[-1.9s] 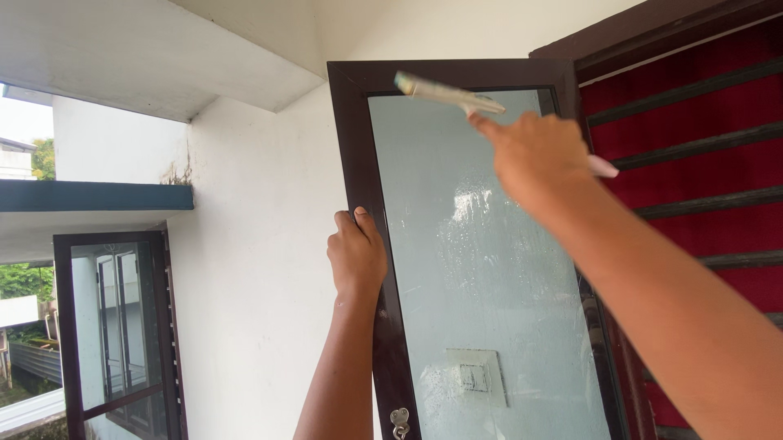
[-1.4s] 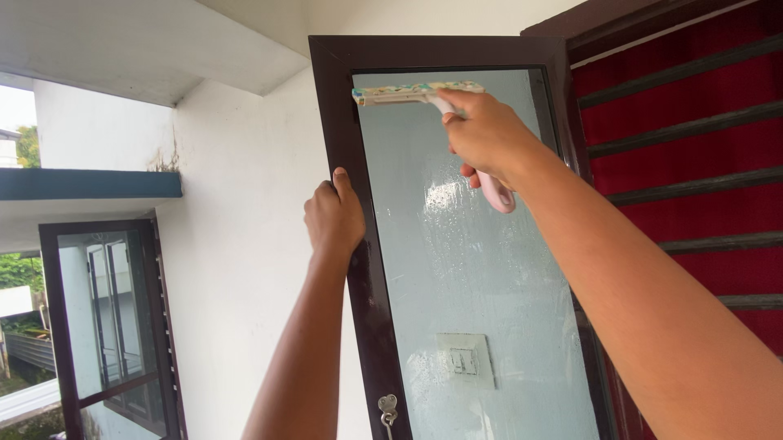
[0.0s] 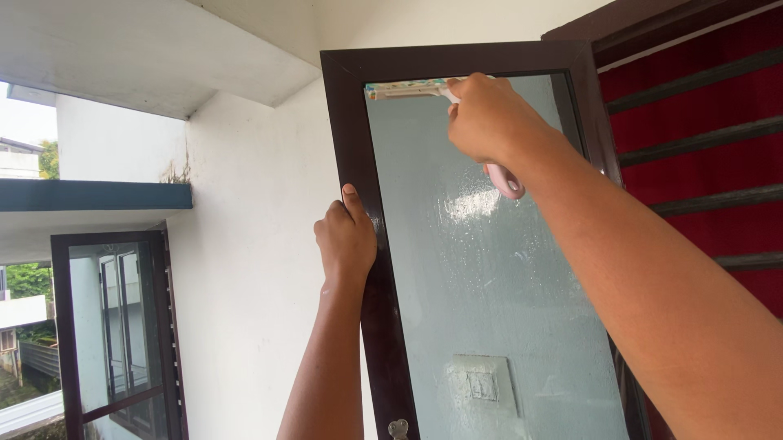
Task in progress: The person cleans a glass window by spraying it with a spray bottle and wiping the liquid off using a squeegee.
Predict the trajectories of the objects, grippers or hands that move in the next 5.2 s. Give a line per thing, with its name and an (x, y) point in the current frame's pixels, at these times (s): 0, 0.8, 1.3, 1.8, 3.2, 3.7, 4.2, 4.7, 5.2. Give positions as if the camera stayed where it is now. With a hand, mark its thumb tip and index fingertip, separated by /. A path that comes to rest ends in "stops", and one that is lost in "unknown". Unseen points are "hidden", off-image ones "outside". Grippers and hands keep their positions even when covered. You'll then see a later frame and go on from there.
squeegee with multicolored head and pink handle: (455, 101) (465, 180) (486, 287) (497, 418) outside outside outside outside outside
glass window sash with dark brown frame: (495, 275) (491, 279) (483, 278) (480, 292) (497, 349) (516, 415) outside stops
left hand: (347, 184)/(362, 229) (343, 183)/(358, 228) (347, 250)/(358, 287) (361, 341)/(366, 359) outside outside outside unknown
right hand: (457, 110)/(450, 95) (487, 208)/(465, 168) (502, 324)/(491, 276) outside/(504, 416) outside outside/(520, 435) outside outside outside

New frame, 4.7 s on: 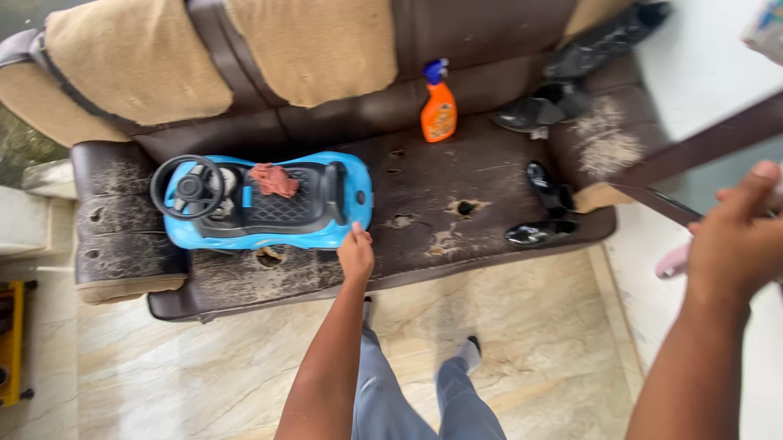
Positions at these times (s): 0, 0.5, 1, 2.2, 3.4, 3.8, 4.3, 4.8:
squeegee with multicolored head and pink handle: (765, 165) (550, 149) (472, 140) (777, 362) hidden hidden hidden hidden
crumpled reddish cloth: (274, 180) (289, 178) (369, 180) (589, 271) hidden hidden hidden hidden
glass window sash with dark brown frame: (728, 159) (728, 159) (728, 159) (728, 159) outside hidden hidden hidden
left hand: (356, 223)/(367, 238) (301, 187)/(294, 177) (379, 187)/(366, 188) (544, 304)/(529, 297) unknown
right hand: (751, 191)/(741, 196) (522, 185)/(552, 167) (460, 164)/(478, 141) (747, 369)/(782, 367) unknown

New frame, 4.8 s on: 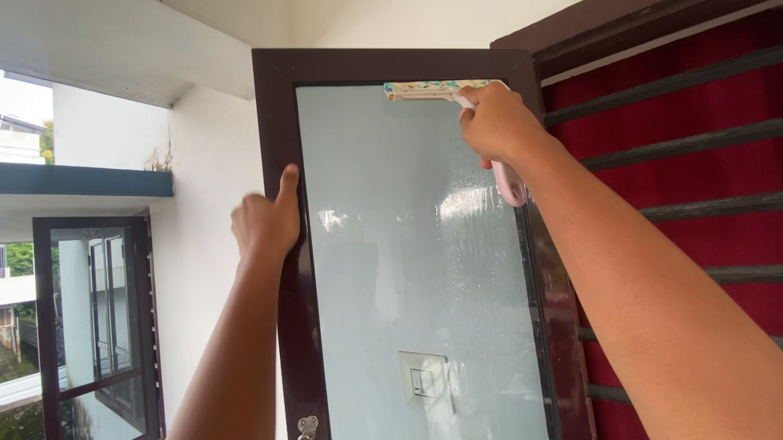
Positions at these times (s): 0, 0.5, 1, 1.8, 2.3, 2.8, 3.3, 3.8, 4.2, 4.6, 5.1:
squeegee with multicolored head and pink handle: (465, 104) (463, 96) (471, 190) (526, 425) (478, 248) (435, 200) (454, 415) outside outside (437, 286) (378, 223)
glass window sash with dark brown frame: (418, 269) (425, 266) (423, 273) (429, 278) (435, 269) (441, 271) (448, 277) (445, 279) (448, 305) (453, 291) (453, 279)
left hand: (292, 166)/(281, 221) (293, 152)/(283, 206) (293, 157)/(284, 211) (295, 234)/(288, 278) (284, 263)/(288, 312) (282, 263)/(288, 312) (282, 267)/(288, 314) (285, 281)/(289, 327) (284, 280)/(288, 328) (280, 277)/(286, 324) (276, 277)/(287, 326)
right hand: (469, 115)/(463, 92) (468, 106)/(461, 85) (474, 211)/(469, 183) outside/(523, 406) (490, 278)/(480, 231) (443, 225)/(426, 185) outside/(444, 389) outside outside (450, 324)/(431, 270) (377, 247)/(363, 199)

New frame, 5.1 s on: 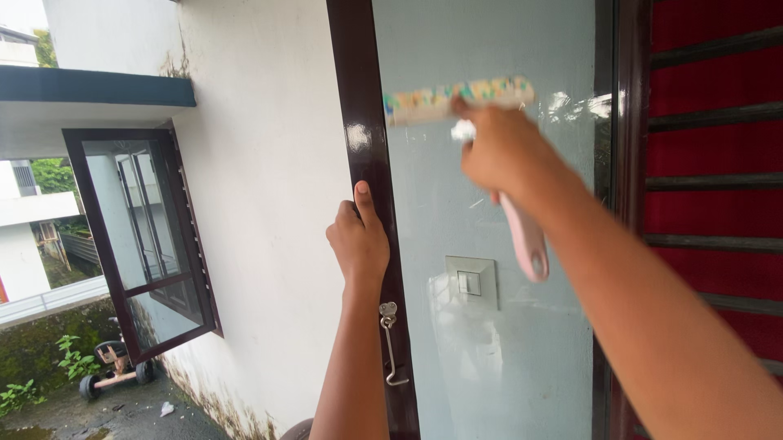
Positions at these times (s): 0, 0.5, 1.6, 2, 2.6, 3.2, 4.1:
squeegee with multicolored head and pink handle: (471, 125) (482, 357) outside outside (578, 219) (579, 424) (529, 375)
glass window sash with dark brown frame: (492, 196) (496, 193) (498, 159) (494, 154) (497, 190) (494, 228) (486, 275)
left hand: (361, 182)/(367, 230) (363, 178)/(370, 229) (374, 67)/(364, 127) (372, 73)/(364, 132) (390, 132)/(354, 131) (394, 291)/(358, 282) (395, 409)/(392, 427)
right hand: (473, 150)/(454, 99) (485, 388)/(476, 337) outside outside (603, 243)/(567, 197) outside/(560, 398) (540, 403)/(516, 353)

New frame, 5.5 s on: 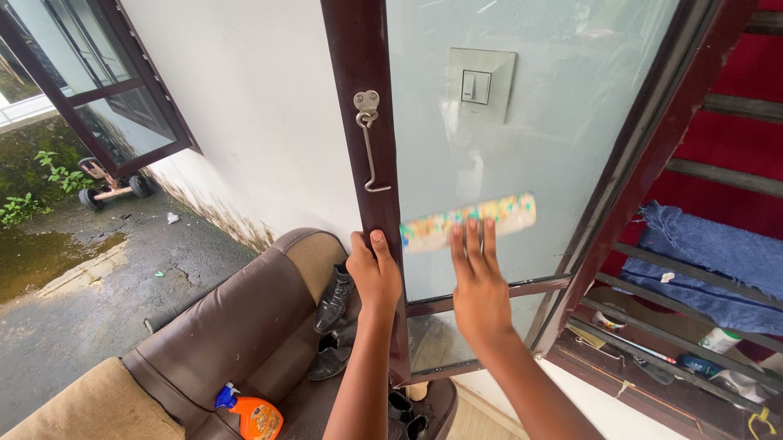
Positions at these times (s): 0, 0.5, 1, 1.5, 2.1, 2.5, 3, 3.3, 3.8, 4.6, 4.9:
squeegee with multicolored head and pink handle: (472, 242) (475, 306) (495, 329) (477, 223) (542, 266) (537, 267) (562, 235) (524, 310) (591, 215) (462, 337) (461, 325)
glass window sash with dark brown frame: (508, 104) (499, 116) (503, 124) (502, 131) (489, 157) (476, 146) (475, 148) (469, 146) (469, 142) (476, 217) (482, 235)
left hand: (376, 231)/(378, 246) (387, 225)/(379, 241) (408, 207)/(379, 208) (370, 247)/(376, 228) (376, 242)/(378, 253) (375, 243)/(380, 249) (375, 247)/(378, 257) (375, 247)/(378, 262) (379, 250)/(380, 262) (379, 332)/(376, 321) (400, 325)/(385, 304)
right hand: (476, 272)/(455, 224) (485, 338)/(469, 293) (503, 352)/(488, 309) (481, 255)/(459, 208) (543, 289)/(527, 248) (537, 283)/(527, 246) (558, 263)/(550, 223) (542, 329)/(514, 286) (585, 234)/(583, 188) (462, 357)/(449, 320) (459, 344)/(447, 312)

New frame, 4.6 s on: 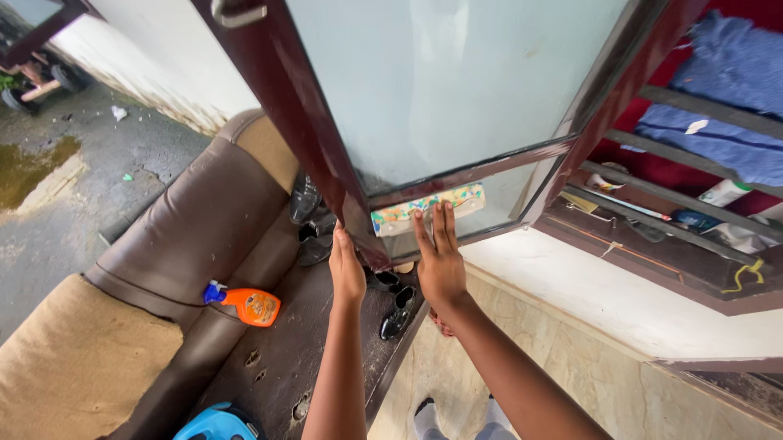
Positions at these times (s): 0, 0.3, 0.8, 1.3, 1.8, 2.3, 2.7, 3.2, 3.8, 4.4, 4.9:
squeegee with multicolored head and pink handle: (433, 227) (432, 214) (436, 252) (474, 222) (468, 248) (513, 201) (498, 240) (499, 237) (488, 305) (457, 375) (426, 399)
glass window sash with dark brown frame: (447, 73) (453, 100) (453, 171) (455, 147) (454, 131) (431, 132) (435, 135) (439, 126) (456, 216) stops
left hand: (339, 232)/(339, 219) (357, 223)/(340, 201) (375, 231)/(340, 213) (406, 263)/(358, 248) (409, 266)/(360, 248) (407, 269)/(355, 254) (410, 272)/(360, 253) (410, 266)/(364, 249) (442, 325)/(437, 311) (472, 420)/(476, 407) (439, 437)/(432, 435)
right hand: (435, 247)/(416, 211) (433, 233)/(414, 201) (439, 267)/(424, 241) (477, 237)/(462, 211) (474, 265)/(452, 235) (514, 217)/(496, 189) (505, 256)/(483, 228) (500, 249)/(484, 226) (485, 307)/(485, 283) (452, 377)/(449, 356) (467, 401)/(464, 399)

